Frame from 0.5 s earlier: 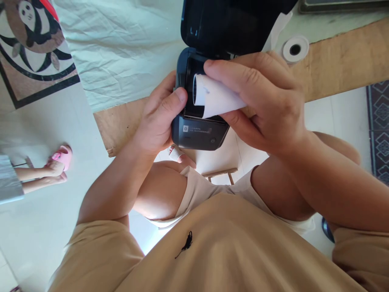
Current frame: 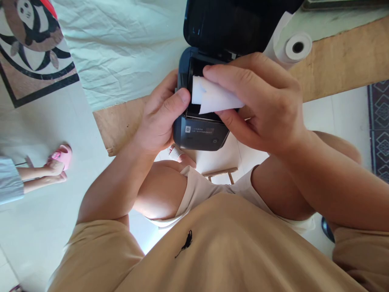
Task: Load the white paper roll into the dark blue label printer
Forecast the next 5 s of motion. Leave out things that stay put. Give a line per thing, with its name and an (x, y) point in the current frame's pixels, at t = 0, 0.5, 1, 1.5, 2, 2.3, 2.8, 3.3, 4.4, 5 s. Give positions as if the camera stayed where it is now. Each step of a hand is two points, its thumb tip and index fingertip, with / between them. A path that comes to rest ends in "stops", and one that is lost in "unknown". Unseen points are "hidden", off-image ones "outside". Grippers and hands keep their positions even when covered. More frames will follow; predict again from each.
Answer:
dark blue label printer: (206, 94) (207, 94) (206, 95) (208, 96) (208, 97) (207, 98) (206, 96) (207, 95) (202, 84) (202, 84)
small white paper roll: (217, 92) (223, 83) (216, 87) (217, 89) (218, 90) (220, 90) (217, 88) (213, 95) (207, 93) (204, 87)
left hand: (179, 76)/(202, 86) (184, 81)/(205, 75) (180, 79)/(207, 80) (184, 80)/(207, 79) (187, 81)/(209, 83) (185, 85)/(209, 78) (186, 84)/(207, 81) (186, 84)/(206, 77) (173, 69)/(194, 65) (186, 98)/(177, 45)
right hand: (222, 109)/(204, 72) (227, 103)/(213, 71) (229, 101)/(201, 80) (229, 101)/(207, 80) (233, 104)/(214, 79) (229, 105)/(218, 80) (229, 97)/(219, 83) (231, 98)/(219, 95) (231, 115)/(213, 110) (216, 129)/(204, 117)

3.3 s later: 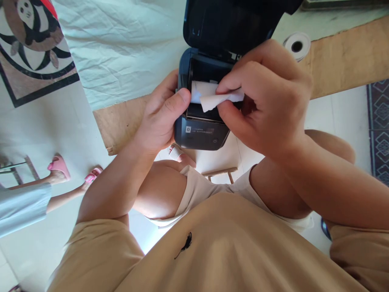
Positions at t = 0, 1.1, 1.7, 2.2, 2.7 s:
dark blue label printer: (206, 94) (201, 83) (202, 83) (203, 83) (208, 88)
small white paper roll: (213, 94) (206, 92) (204, 86) (205, 92) (208, 101)
left hand: (186, 83)/(205, 76) (172, 68)/(194, 64) (185, 97)/(177, 45) (195, 119)/(177, 40) (202, 121)/(185, 41)
right hand: (230, 97)/(219, 94) (230, 114)/(213, 109) (215, 128)/(204, 115) (230, 101)/(237, 29) (251, 85)/(266, 44)

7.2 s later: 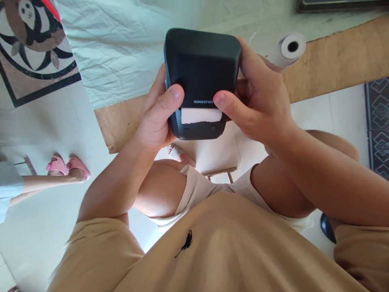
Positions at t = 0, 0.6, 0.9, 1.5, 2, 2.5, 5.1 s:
left hand: (182, 84)/(196, 63) (192, 85)/(198, 63) (165, 78)/(191, 63) (189, 90)/(196, 68) (172, 90)/(193, 65) (179, 87)/(192, 69) unknown
right hand: (208, 102)/(213, 55) (206, 102)/(214, 57) (206, 103)/(216, 52) (206, 101)/(215, 58) (207, 101)/(220, 49) stops

